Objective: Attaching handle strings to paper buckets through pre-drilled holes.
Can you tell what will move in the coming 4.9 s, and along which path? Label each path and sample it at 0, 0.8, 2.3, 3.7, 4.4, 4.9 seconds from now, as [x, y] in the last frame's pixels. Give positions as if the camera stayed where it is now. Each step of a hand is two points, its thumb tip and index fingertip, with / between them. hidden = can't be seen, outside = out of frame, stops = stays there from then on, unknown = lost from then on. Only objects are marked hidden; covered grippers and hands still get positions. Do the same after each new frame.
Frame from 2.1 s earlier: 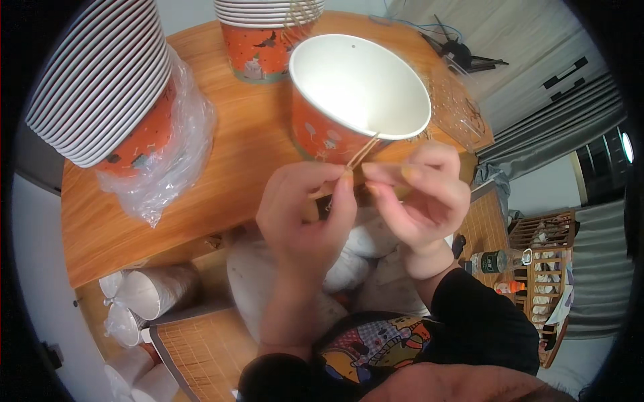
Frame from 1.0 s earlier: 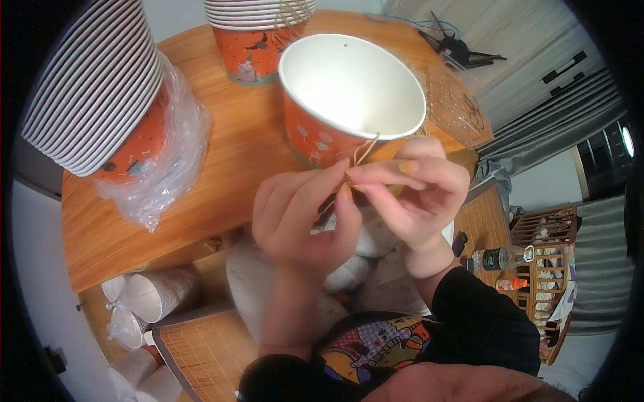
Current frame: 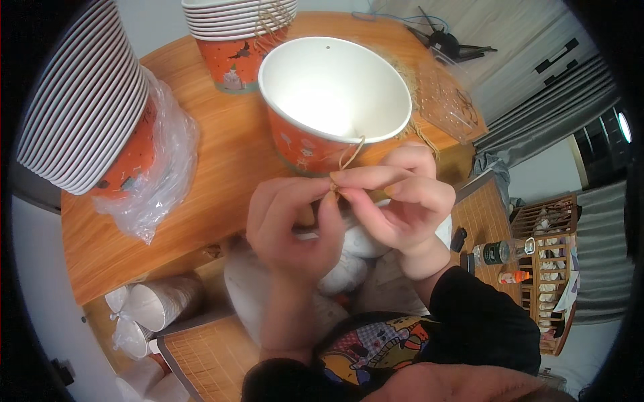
left hand: [325, 194]/[324, 187] [328, 192]/[329, 189] [338, 191]/[336, 189] [337, 188]/[334, 188] [335, 177]/[336, 169] [344, 180]/[342, 172]
right hand: [344, 193]/[375, 205] [345, 190]/[380, 193] [358, 188]/[408, 176] [362, 188]/[381, 173] [356, 179]/[366, 176] [356, 175]/[366, 175]

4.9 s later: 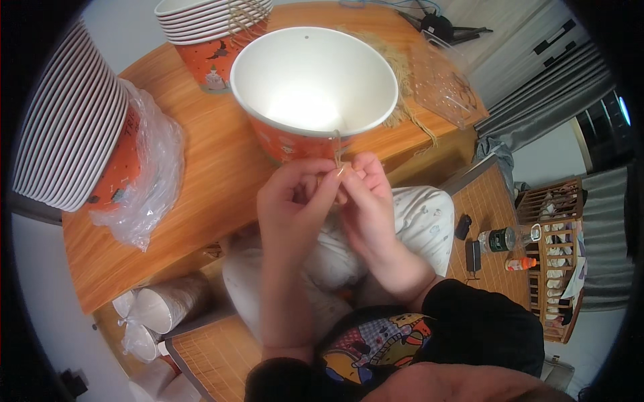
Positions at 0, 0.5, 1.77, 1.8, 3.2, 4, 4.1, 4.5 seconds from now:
twine handle string: [339, 161] [343, 158] [342, 163] [342, 163] [352, 169] [340, 169] stops
left hand: [333, 174]/[331, 166] [336, 173]/[335, 162] [335, 179]/[332, 174] [336, 180]/[334, 176] [343, 189]/[350, 188] [337, 183]/[343, 181] stops
right hand: [346, 168]/[357, 167] [348, 174]/[360, 171] [364, 171]/[373, 165] [363, 170]/[373, 164] [347, 214]/[378, 199] [357, 209]/[391, 190] [355, 208]/[387, 185] [354, 205]/[382, 181]

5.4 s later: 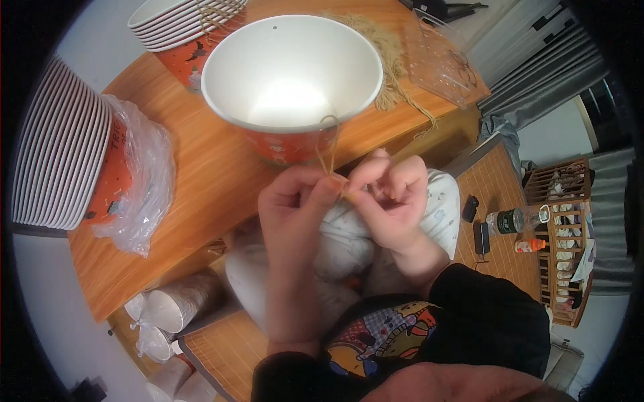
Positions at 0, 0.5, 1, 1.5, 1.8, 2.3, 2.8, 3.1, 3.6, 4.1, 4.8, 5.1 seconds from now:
orange paper bucket with white interior: [292, 86] [292, 86] [292, 86] [292, 86] [292, 86] [292, 86] [292, 86] [312, 85] [321, 98] [315, 115] [359, 237] [312, 219]
twine handle string: [329, 167] [326, 169] [322, 178] [315, 188] [314, 200] [305, 201] [306, 214] [302, 220] [301, 238] [439, 250] [369, 206] [384, 192]
left hand: [330, 179]/[332, 177] [330, 183]/[331, 184] [339, 206]/[336, 195] [305, 189]/[314, 189] [290, 148]/[297, 172] [287, 142]/[295, 162] [281, 148]/[300, 150] [278, 147]/[293, 147] [280, 170]/[242, 149] [304, 199]/[295, 193] [272, 223]/[279, 249] [225, 184]/[232, 141]
right hand: [350, 194]/[391, 189] [340, 212]/[374, 186] [345, 208]/[378, 190] [344, 241]/[357, 231] [341, 269]/[353, 265] [341, 280]/[351, 278] [339, 291]/[343, 286] [340, 294]/[343, 288] [346, 310]/[343, 304] [495, 291]/[488, 284] [431, 187]/[435, 178] [441, 205]/[460, 183]

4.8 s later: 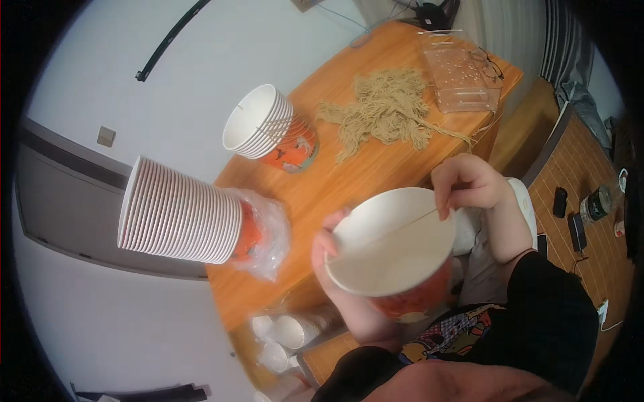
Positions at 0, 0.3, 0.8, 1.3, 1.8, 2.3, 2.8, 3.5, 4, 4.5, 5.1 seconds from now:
orange paper bucket with white interior: [392, 251] [381, 245] [392, 160] [377, 164] stops
twine handle string: [395, 230] [390, 221] [391, 158] [394, 172] [412, 160] [431, 158] [416, 156] [409, 153] [410, 153] [406, 150] [404, 159]
left hand: [331, 247]/[341, 262] [317, 230]/[318, 205] [386, 252]/[400, 251] [450, 228]/[450, 206] [413, 227]/[428, 189] [374, 242]/[397, 246] [422, 236]/[429, 235] [412, 238]/[425, 243] [400, 224]/[421, 231] [397, 210]/[416, 218] [382, 218]/[398, 207]
right hand: [446, 205]/[442, 198] [447, 219]/[449, 199] [432, 197]/[436, 195] [429, 200]/[430, 197] [453, 193]/[452, 179] [453, 171]/[447, 156] [424, 244]/[420, 212] [433, 241]/[434, 175] [434, 230]/[439, 196] [418, 206]/[399, 196] [420, 243]/[409, 233]

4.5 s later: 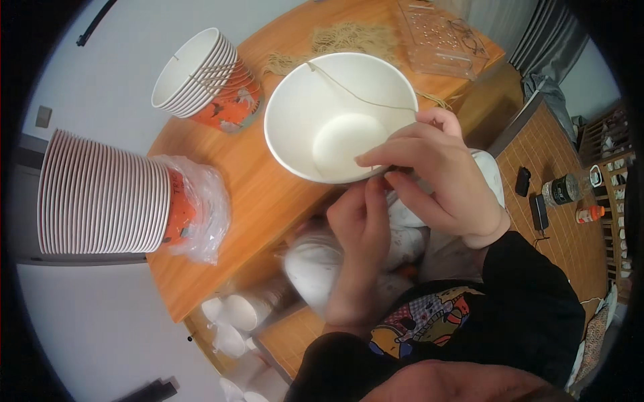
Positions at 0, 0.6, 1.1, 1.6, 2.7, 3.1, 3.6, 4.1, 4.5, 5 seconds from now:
twine handle string: [378, 105] [383, 112] [379, 108] [393, 120] [391, 121] [389, 125] [373, 127] [371, 131] stops
left hand: [363, 178]/[385, 188] [348, 189]/[367, 175] [355, 174]/[359, 168] [367, 181]/[366, 171] [376, 184]/[372, 170] [368, 177]/[367, 170] [369, 185]/[360, 182] [362, 182]/[354, 178] [348, 188]/[349, 183] [352, 195]/[345, 184]
right hand: [397, 175]/[375, 160] [397, 221]/[387, 210] [390, 173]/[393, 162] [385, 204]/[394, 189] [392, 188]/[402, 173] [389, 179]/[397, 180] [370, 180]/[393, 194] [371, 187]/[390, 197] [366, 191]/[375, 192] [370, 188]/[398, 202]

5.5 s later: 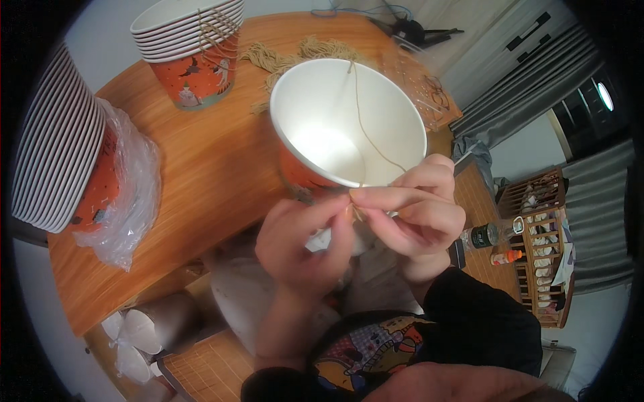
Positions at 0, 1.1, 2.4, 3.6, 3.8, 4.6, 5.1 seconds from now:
twine handle string: [379, 152] [381, 155] [386, 155] [384, 149] [392, 141] [396, 147] [396, 151]
left hand: [343, 210]/[341, 199] [329, 208]/[335, 204] [332, 208]/[335, 202] [348, 207]/[342, 192] [346, 207]/[342, 190] [346, 205]/[351, 205] [352, 208]/[354, 210]
right hand: [359, 206]/[398, 227] [362, 207]/[404, 225] [370, 206]/[425, 214] [363, 205]/[400, 204] [360, 205]/[396, 203] [384, 198]/[414, 197] [371, 223]/[412, 242]

